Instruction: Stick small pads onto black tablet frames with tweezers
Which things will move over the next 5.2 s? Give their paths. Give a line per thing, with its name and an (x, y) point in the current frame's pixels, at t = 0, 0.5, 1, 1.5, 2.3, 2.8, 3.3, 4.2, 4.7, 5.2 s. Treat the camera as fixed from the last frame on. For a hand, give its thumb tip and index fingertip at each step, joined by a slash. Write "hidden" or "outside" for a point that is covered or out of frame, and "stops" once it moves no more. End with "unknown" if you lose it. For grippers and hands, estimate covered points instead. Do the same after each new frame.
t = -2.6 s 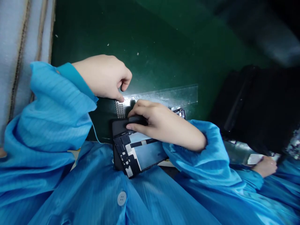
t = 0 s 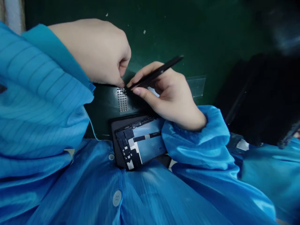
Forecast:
black tweezers: (156, 73) (152, 62) (180, 134) (184, 87) (172, 68) (209, 121) (179, 76) (237, 115) (214, 119) (156, 75)
left hand: (124, 80)/(112, 78) (122, 80)/(111, 77) (120, 82)/(107, 72) (120, 80)/(111, 74) (120, 82)/(109, 72) unknown
right hand: (130, 90)/(135, 85) (124, 87)/(133, 80) (153, 128)/(160, 126) (143, 104)/(148, 98) (147, 90)/(148, 84) (180, 115)/(187, 112) (148, 95)/(150, 92) (201, 106)/(202, 107) (186, 113)/(190, 111) (132, 92)/(131, 87)

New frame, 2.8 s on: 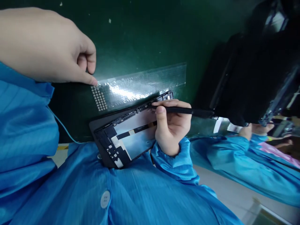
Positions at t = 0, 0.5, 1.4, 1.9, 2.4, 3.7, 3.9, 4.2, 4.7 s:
black tweezers: (182, 111) (138, 68) (204, 101) (187, 108) (122, 70) (199, 138) (199, 138) (210, 154) (202, 70)
black tablet frame: (138, 131) (138, 131) (138, 131) (138, 131) (138, 131) (160, 129) (166, 129) (165, 132) (217, 155)
clear plastic strip of small pads: (139, 86) (140, 86) (140, 87) (141, 87) (141, 86) (121, 78) stops
right hand: (157, 107)/(162, 104) (114, 92)/(115, 88) (173, 96)/(175, 97) (162, 105)/(165, 102) (102, 90)/(100, 85) (182, 134)/(185, 133) (181, 134)/(184, 133) (190, 143)/(189, 143) (187, 164)/(189, 133)

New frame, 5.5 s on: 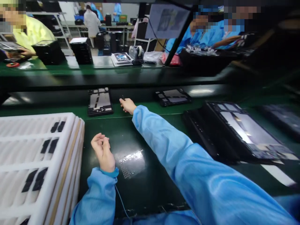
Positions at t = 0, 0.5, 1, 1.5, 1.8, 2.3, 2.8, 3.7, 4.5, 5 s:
black tweezers: (123, 101) (149, 104) (196, 108) (159, 147) (141, 158) (136, 160) (164, 174) (139, 162) (171, 183) (160, 171)
black tablet frame: (172, 96) (173, 106) (173, 122) (170, 198) stops
clear plastic strip of small pads: (133, 164) (133, 164) (133, 164) (145, 162) (146, 160) (142, 162) (146, 159) (144, 161) stops
left hand: (104, 136)/(101, 133) (124, 143)/(121, 137) (128, 141)/(125, 138) (130, 157)/(128, 155) (126, 167)/(125, 162) (125, 165)/(123, 160) (126, 168)/(125, 158) (128, 162)/(126, 160) (134, 163)/(126, 157) (135, 166)/(125, 158)

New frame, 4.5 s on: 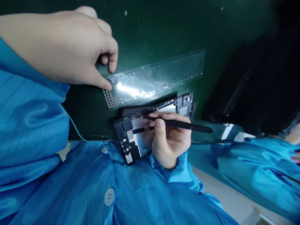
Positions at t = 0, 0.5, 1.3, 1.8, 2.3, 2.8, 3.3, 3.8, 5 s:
black tweezers: (178, 124) (184, 106) (159, 69) (216, 110) (189, 71) (138, 83) (217, 108) (214, 86) (221, 149)
black tablet frame: (152, 129) (152, 129) (152, 129) (152, 129) (152, 129) (152, 129) (152, 129) (152, 129) (169, 127)
clear plastic strip of small pads: (155, 79) (156, 79) (155, 79) (156, 78) (156, 77) (157, 76) (155, 77) (153, 77) (153, 66)
left hand: (125, 78)/(108, 70) (128, 83)/(107, 69) (135, 87)/(107, 70) unknown
right hand: (159, 121)/(166, 116) (140, 113)/(141, 106) (136, 92)/(137, 87) (186, 104)/(189, 103) (147, 96)/(145, 90) (119, 100)/(116, 98) (192, 102)/(195, 100) (165, 98)/(164, 93) (204, 142)/(206, 141)

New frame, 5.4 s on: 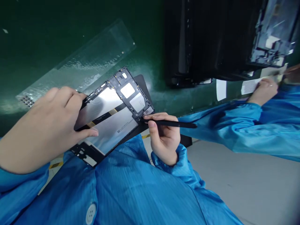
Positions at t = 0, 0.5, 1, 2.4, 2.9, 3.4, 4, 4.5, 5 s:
black tweezers: (170, 123) (182, 140) (172, 47) hidden hidden (1, 78) (6, 77) (8, 80) (91, 117)
black tablet frame: (112, 117) (111, 117) (109, 74) hidden hidden hidden hidden hidden hidden
black tablet frame: hidden hidden hidden (79, 34) (108, 127) stops
clear plastic strip of small pads: (81, 66) (81, 66) (81, 66) (81, 66) (81, 66) (98, 81) (96, 79) (100, 78) (93, 79)
left hand: (99, 140)/(85, 109) (102, 136)/(93, 101) unknown
right hand: (150, 122)/(152, 118) (157, 134)/(153, 138) (99, 46)/(113, 44) unknown

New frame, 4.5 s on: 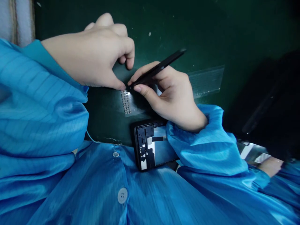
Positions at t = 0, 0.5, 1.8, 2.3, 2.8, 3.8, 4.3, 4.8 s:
black tweezers: (157, 69) (197, 137) (154, 65) (209, 135) (227, 141) (265, 107) (242, 129) (159, 76)
clear plastic strip of small pads: (172, 90) (190, 93) (172, 90) (184, 92) (188, 93) (185, 91) (189, 90) (192, 89)
left hand: (121, 89)/(127, 68) (143, 86)/(124, 65) (131, 89)/(127, 67) (137, 84)/(127, 63) (135, 88)/(125, 64) (138, 83)/(127, 63) unknown
right hand: (130, 85)/(131, 82) (175, 132)/(182, 128) (129, 87)/(129, 85) (187, 128)/(193, 125) (172, 126)/(181, 119) (213, 106)/(217, 102) (208, 122)/(215, 119) (136, 95)/(136, 91)

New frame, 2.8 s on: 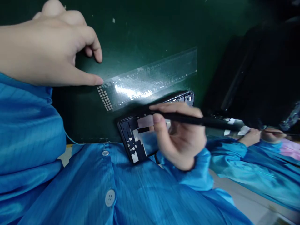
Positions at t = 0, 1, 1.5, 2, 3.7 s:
black tweezers: (195, 120) (222, 81) (213, 107) (125, 66) (152, 66)
right hand: (149, 115)/(152, 107) (180, 88)/(184, 84) (185, 105)/(190, 101) (107, 90)/(107, 85) (129, 89)/(128, 83)

